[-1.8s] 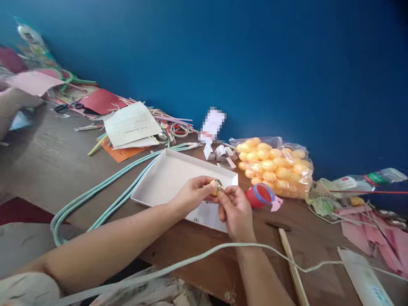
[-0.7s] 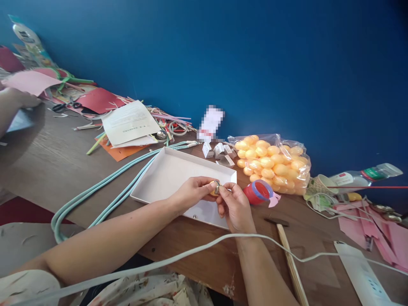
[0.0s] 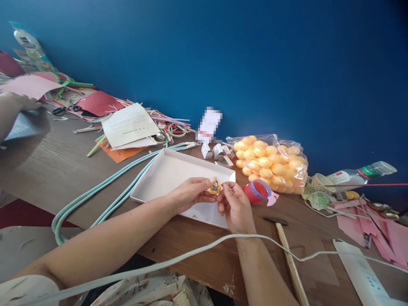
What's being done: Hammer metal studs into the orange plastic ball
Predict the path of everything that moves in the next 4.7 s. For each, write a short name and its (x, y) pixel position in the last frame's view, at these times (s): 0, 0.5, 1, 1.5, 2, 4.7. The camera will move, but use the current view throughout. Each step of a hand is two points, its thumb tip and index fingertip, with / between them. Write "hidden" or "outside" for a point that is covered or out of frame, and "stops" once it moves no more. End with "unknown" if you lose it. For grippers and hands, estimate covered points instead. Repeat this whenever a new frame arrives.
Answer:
orange plastic ball with metal studs: (215, 188) (213, 191) (214, 188) (214, 189) (213, 189) (206, 172)
left hand: (216, 179)/(221, 189) (221, 181)/(221, 193) (215, 175)/(220, 192) (215, 177)/(220, 191) (218, 182)/(219, 191) (205, 167)/(207, 164)
right hand: (226, 184)/(223, 189) (219, 187)/(222, 187) (223, 185)/(223, 188) (224, 185)/(223, 189) (232, 183)/(232, 188) unknown

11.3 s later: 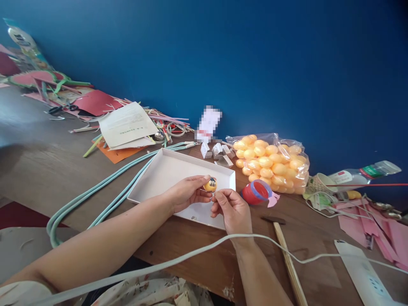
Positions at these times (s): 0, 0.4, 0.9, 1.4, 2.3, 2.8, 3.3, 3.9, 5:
orange plastic ball with metal studs: (210, 184) (211, 185) (213, 188) (213, 190) (212, 194) stops
left hand: (210, 177)/(216, 182) (210, 178)/(215, 184) (216, 180)/(218, 189) (220, 183)/(218, 193) (220, 185)/(217, 196) (221, 185)/(218, 197) (221, 184)/(218, 197) (222, 186)/(218, 197) (222, 188)/(218, 198)
right hand: (217, 192)/(215, 197) (221, 191)/(220, 190) (221, 192)/(221, 192) (220, 193)/(220, 192) (217, 195)/(219, 195) stops

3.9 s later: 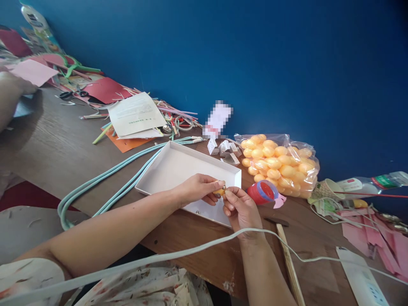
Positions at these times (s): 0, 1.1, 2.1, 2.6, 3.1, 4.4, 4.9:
orange plastic ball with metal studs: (220, 190) (220, 191) (221, 187) (221, 188) (220, 188) (214, 173) (216, 177)
left hand: (231, 183)/(225, 194) (231, 185)/(225, 195) (227, 177)/(226, 190) (228, 181)/(228, 191) (228, 183)/(229, 184) (219, 165)/(219, 170) (222, 171)/(221, 173)
right hand: (227, 191)/(228, 192) (224, 192)/(228, 193) (230, 189)/(230, 192) (225, 190)/(229, 193) (223, 191)/(228, 193) (289, 221)/(288, 210) unknown

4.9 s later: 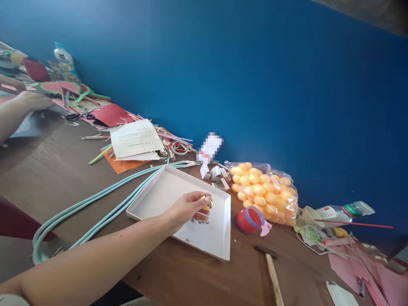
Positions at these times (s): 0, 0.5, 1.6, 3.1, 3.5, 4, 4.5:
wooden-handled hammer: (273, 278) (228, 272) (221, 266) (217, 264) (256, 278) (272, 289) (272, 292)

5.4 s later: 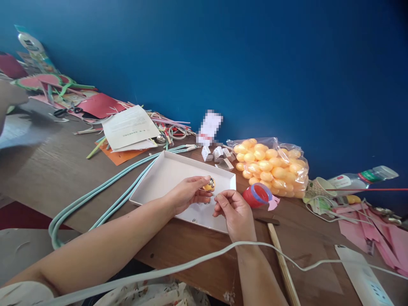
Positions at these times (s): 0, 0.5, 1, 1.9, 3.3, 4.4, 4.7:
left hand: (211, 177)/(213, 184) (212, 178)/(214, 187) (213, 179)/(215, 187) (215, 180)/(215, 187) (219, 182)/(216, 188) stops

